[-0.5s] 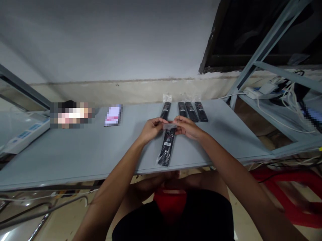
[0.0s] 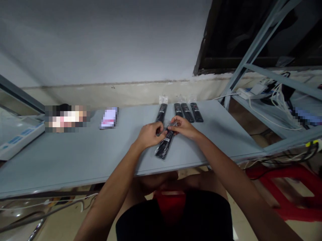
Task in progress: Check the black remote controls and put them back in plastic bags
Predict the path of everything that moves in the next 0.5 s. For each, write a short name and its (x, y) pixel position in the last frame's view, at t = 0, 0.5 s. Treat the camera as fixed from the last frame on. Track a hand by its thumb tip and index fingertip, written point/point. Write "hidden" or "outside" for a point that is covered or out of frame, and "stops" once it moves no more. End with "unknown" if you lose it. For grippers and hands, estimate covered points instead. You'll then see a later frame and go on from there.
right hand: (168, 128)/(172, 123) (170, 122)/(171, 123)

